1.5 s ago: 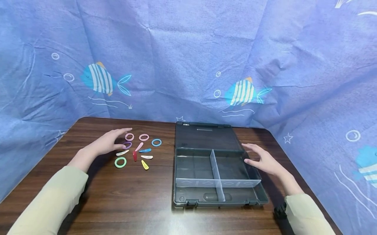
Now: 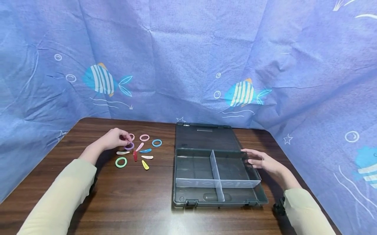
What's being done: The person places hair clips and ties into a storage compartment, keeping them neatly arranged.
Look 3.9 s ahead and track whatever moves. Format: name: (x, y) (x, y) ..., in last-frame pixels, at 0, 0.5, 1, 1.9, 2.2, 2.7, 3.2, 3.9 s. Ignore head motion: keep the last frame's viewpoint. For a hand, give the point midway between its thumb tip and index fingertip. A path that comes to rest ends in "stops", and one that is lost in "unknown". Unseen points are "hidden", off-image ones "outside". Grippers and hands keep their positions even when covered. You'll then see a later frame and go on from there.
purple hair tie: (129, 146) (137, 139) (149, 135) (190, 136) (205, 136) (225, 146) (229, 161) (222, 176)
left hand: (128, 144) (136, 137) (147, 133) (190, 133) (206, 133) (228, 144) (233, 160) (228, 177)

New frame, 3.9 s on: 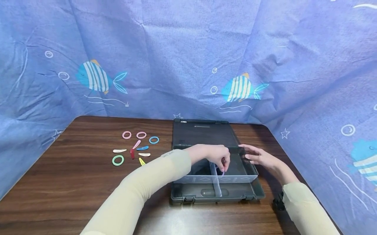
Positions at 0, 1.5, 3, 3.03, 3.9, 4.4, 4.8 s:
left hand: (225, 173) (207, 154) (134, 149) (133, 149) (120, 159) (121, 158) (126, 154)

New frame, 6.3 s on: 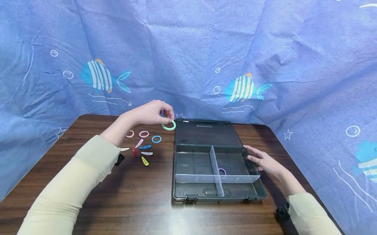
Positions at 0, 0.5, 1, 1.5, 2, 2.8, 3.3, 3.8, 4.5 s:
green hair tie: (169, 125) (188, 124) (212, 127) (229, 138) (239, 158) (232, 172) stops
left hand: (170, 122) (190, 120) (215, 124) (235, 135) (244, 155) (239, 173) (238, 176) (236, 172) (230, 165)

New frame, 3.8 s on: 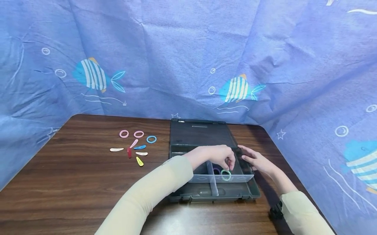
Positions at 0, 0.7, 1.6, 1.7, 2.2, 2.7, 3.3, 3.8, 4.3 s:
left hand: (230, 171) (225, 165) (207, 158) (202, 156) (181, 148) (167, 139) (154, 131) (152, 133) (151, 137)

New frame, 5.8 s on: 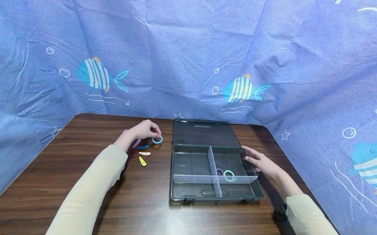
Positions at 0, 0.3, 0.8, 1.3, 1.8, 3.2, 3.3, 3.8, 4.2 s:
blue hair tie: (157, 139) (160, 136) (167, 134) (175, 129) (188, 126) (235, 149) (237, 150) (242, 162) (244, 168)
left hand: (158, 137) (161, 135) (169, 131) (177, 126) (192, 122) (242, 147) (244, 149) (249, 161) (251, 167)

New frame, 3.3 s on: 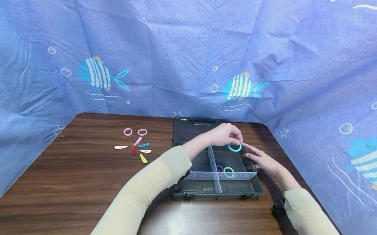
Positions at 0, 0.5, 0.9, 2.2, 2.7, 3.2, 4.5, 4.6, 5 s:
blue hair tie: (234, 146) (240, 158) (241, 164) (239, 173) stops
left hand: (242, 145) (247, 157) (249, 163) (248, 169) (249, 160) (245, 158) (201, 145) (195, 143) (172, 135)

